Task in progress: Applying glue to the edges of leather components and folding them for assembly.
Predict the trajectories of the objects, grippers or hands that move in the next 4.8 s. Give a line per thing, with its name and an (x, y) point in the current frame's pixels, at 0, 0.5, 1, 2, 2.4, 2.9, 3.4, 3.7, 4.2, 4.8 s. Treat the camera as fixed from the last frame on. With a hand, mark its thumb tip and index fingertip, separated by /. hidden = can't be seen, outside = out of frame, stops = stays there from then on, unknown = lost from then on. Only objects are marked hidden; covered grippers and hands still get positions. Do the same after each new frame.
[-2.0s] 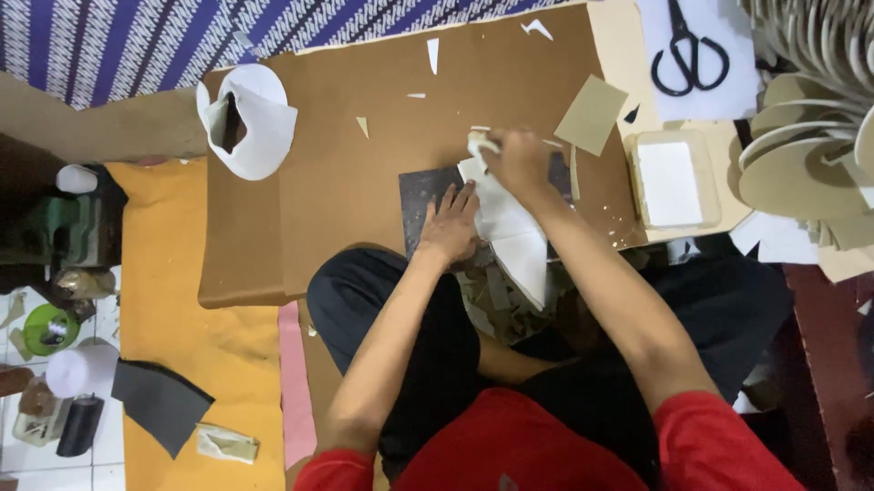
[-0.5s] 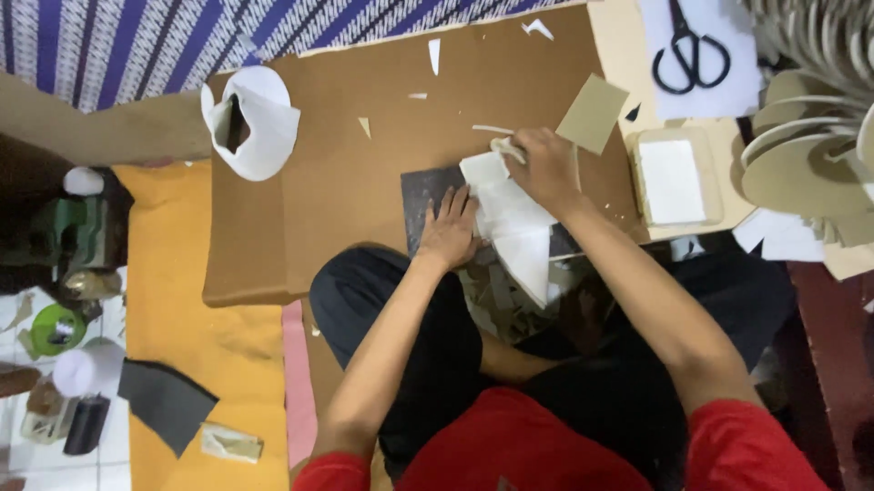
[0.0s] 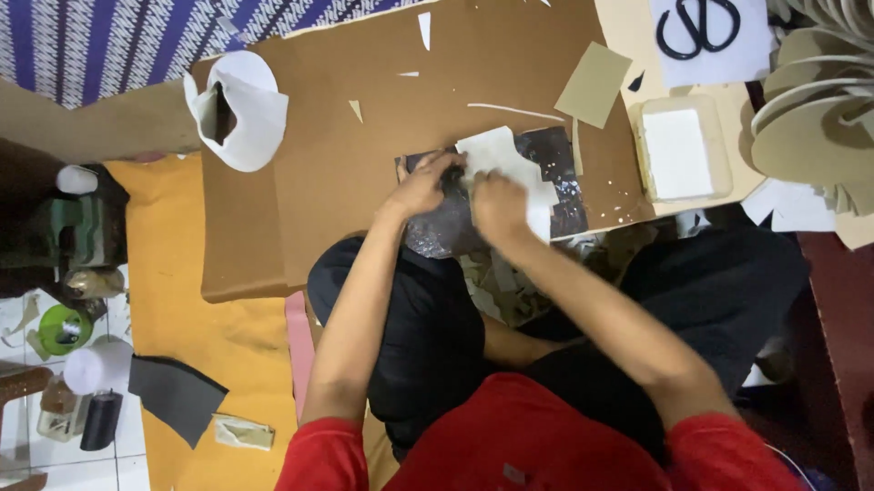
white fabric shoe upper: (511, 180) (499, 189) (501, 203) (505, 198) (499, 201) (476, 170) (461, 173) (447, 151) (468, 152) (438, 158)
folded cream glue sponge: (478, 183) (480, 209) (514, 152) (538, 196) (500, 164) (501, 126) (531, 218) (560, 174) (554, 155) (482, 152)
left hand: (438, 186)/(461, 163) (466, 199)/(464, 165) (470, 193)/(466, 172) (481, 208)/(462, 165) (488, 206)/(457, 170) (384, 164)/(449, 186) (412, 151)/(435, 134) (412, 183)/(427, 153) (406, 177)/(417, 168) (428, 190)/(407, 160)
right hand: (481, 189)/(483, 185) (491, 205)/(492, 196) (508, 151)/(515, 140) (531, 196)/(538, 187) (496, 160)/(504, 154) (486, 131)/(491, 112) (534, 228)/(538, 208) (562, 162)/(544, 164) (558, 164)/(553, 152) (472, 143)/(486, 135)

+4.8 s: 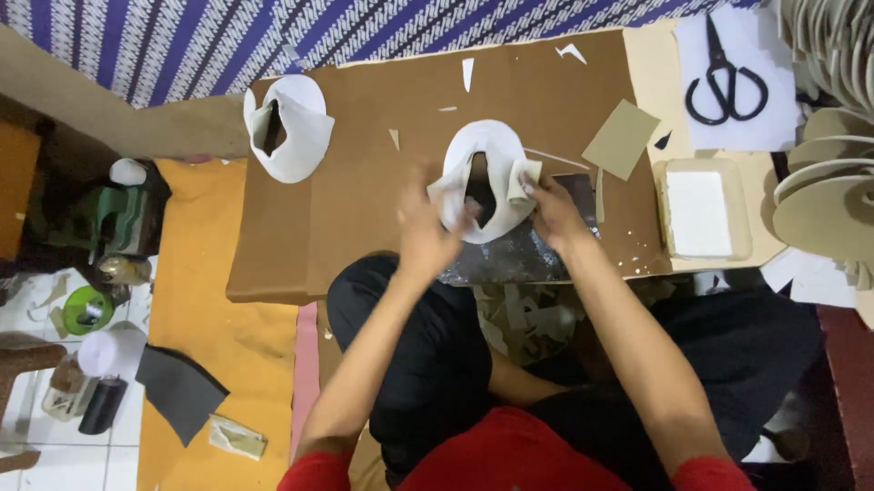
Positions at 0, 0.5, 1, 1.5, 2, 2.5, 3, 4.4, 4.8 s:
white fabric shoe upper: (482, 180) (475, 142) (343, 58) (378, 111) (367, 104) (360, 117) (374, 114) (391, 99) (391, 99)
folded cream glue sponge: (523, 180) (577, 210) (586, 237) (592, 243) (605, 255) (607, 255) (623, 263) hidden (833, 217)
left hand: (470, 209)/(454, 178) (450, 160)/(433, 147) (364, 135)/(356, 119) (386, 142)/(359, 128) (333, 101)/(332, 100) (337, 118)/(319, 94) (359, 99)/(352, 99) (509, 174)/(503, 190) (562, 186)/(635, 206)
right hand: (516, 170)/(528, 164) (576, 204)/(581, 197) (585, 230)/(584, 235) (589, 234)/(589, 243) (596, 242)/(600, 258) (600, 245)/(599, 256) (612, 247)/(619, 269) unknown

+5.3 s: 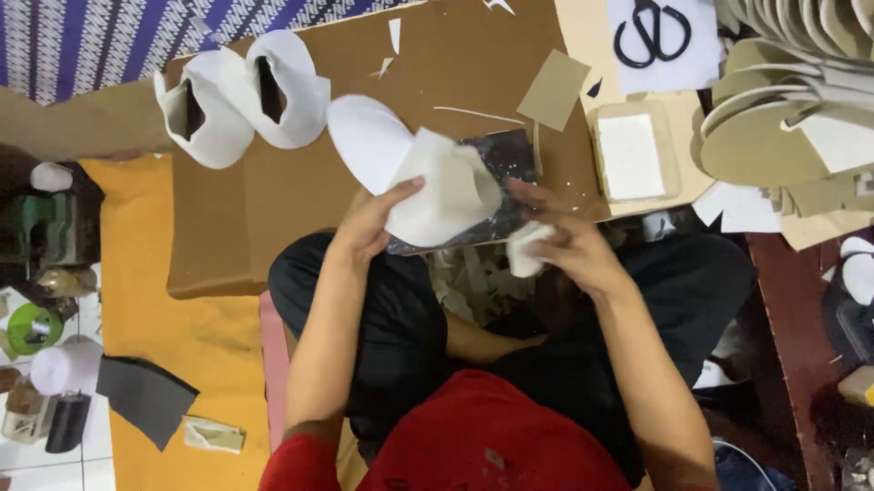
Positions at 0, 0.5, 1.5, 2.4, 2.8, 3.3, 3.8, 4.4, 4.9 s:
white fabric shoe upper: (423, 177) (468, 181) (468, 181) (472, 173) stops
folded cream glue sponge: (529, 248) (494, 237) (499, 240) (504, 234) (642, 129) (628, 126) (613, 144) (487, 167) (514, 146)
left hand: (416, 184)/(398, 162) (476, 177)/(462, 159) (470, 143)/(431, 141) (494, 194)/(504, 166) (498, 202)/(489, 174) (499, 214)/(502, 180) (506, 228)/(497, 183) (490, 235)/(462, 205) (493, 237)/(458, 211)
right hand: (523, 249)/(521, 207) (490, 235)/(493, 223) (495, 236)/(498, 227) (510, 229)/(510, 218) (637, 132)/(653, 125) (633, 135)/(641, 127) (609, 152)/(623, 146) (483, 171)/(493, 161) (512, 155)/(516, 147)

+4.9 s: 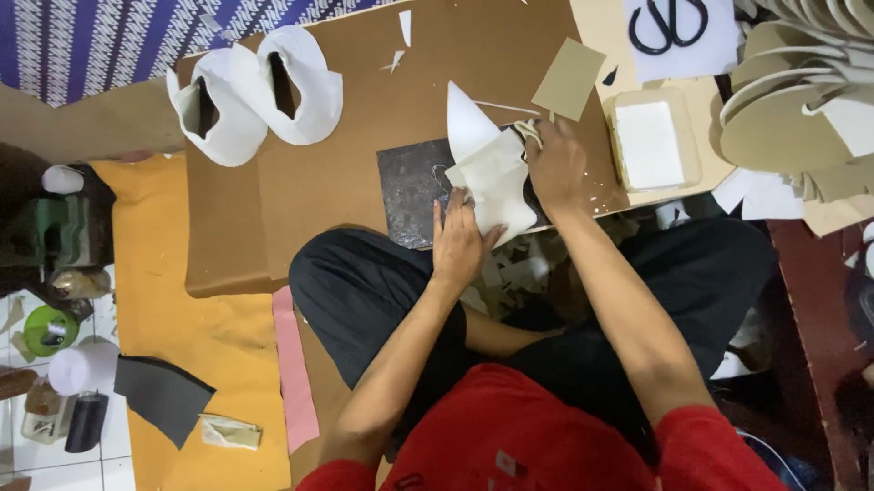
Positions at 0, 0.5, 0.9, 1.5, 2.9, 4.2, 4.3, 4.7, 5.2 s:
folded cream glue sponge: (527, 135) (526, 129) (538, 168) (498, 238) (534, 125) (469, 231) (470, 241) (548, 202) (508, 173)
left hand: (506, 228)/(470, 202) (499, 232)/(470, 201) (489, 235)/(468, 197) (485, 235)/(468, 196) (460, 176)/(460, 176) (495, 168)/(510, 157) (498, 193)/(510, 158) (481, 226)/(498, 167) (474, 233)/(474, 189)
right hand: (525, 144)/(529, 136) (517, 143)/(524, 139) (536, 173)/(543, 167) (502, 237)/(509, 225) (531, 131)/(544, 124) (476, 238)/(477, 234) (479, 243)/(477, 236) (536, 214)/(548, 200) (513, 179)/(517, 167)

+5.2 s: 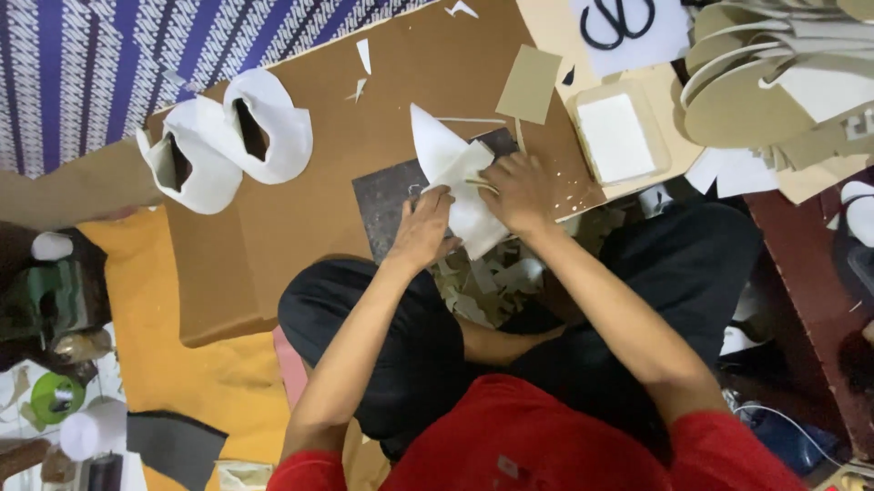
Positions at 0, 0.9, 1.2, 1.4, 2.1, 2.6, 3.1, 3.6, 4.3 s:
white fabric shoe upper: (457, 177) (453, 181) (459, 169) (458, 172) (454, 175) (454, 184) (458, 193) (442, 196) (468, 216)
folded cream glue sponge: (481, 183) (524, 228) (513, 227) (524, 219) (521, 169) (499, 168) (501, 158) (508, 214) (497, 197)
left hand: (456, 246)/(450, 203) (470, 250)/(445, 245) (486, 236)/(464, 231) (483, 219)/(464, 218) (440, 187)/(446, 166) (420, 190)/(451, 165) (412, 197)/(444, 171) (413, 155)/(426, 147) (446, 166)/(448, 168)
right hand: (487, 188)/(489, 176) (525, 224)/(532, 211) (503, 223)/(512, 208) (509, 206)/(514, 201) (518, 168)/(534, 153) (505, 192)/(495, 186) (506, 172)/(508, 161) (507, 217)/(491, 191) (489, 195)/(492, 187)

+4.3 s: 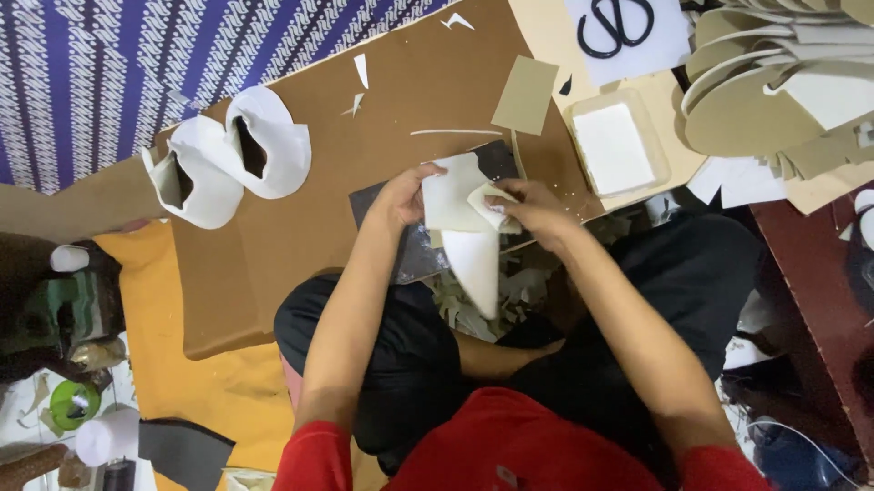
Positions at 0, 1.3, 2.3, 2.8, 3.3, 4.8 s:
white fabric shoe upper: (464, 222) (482, 219) (487, 205) stops
folded cream glue sponge: (492, 205) (500, 211) (604, 124) (607, 172) (501, 180) (526, 197)
left hand: (442, 172)/(444, 174) (462, 169)/(465, 139) (499, 218)/(486, 178) (471, 222)/(475, 196) (472, 229)/(457, 189) (456, 237)/(445, 186)
right hand: (484, 203)/(488, 194) (502, 212)/(504, 202) (613, 132)/(617, 123) (615, 180)/(623, 171) (507, 177)/(521, 171) (526, 200)/(533, 196)

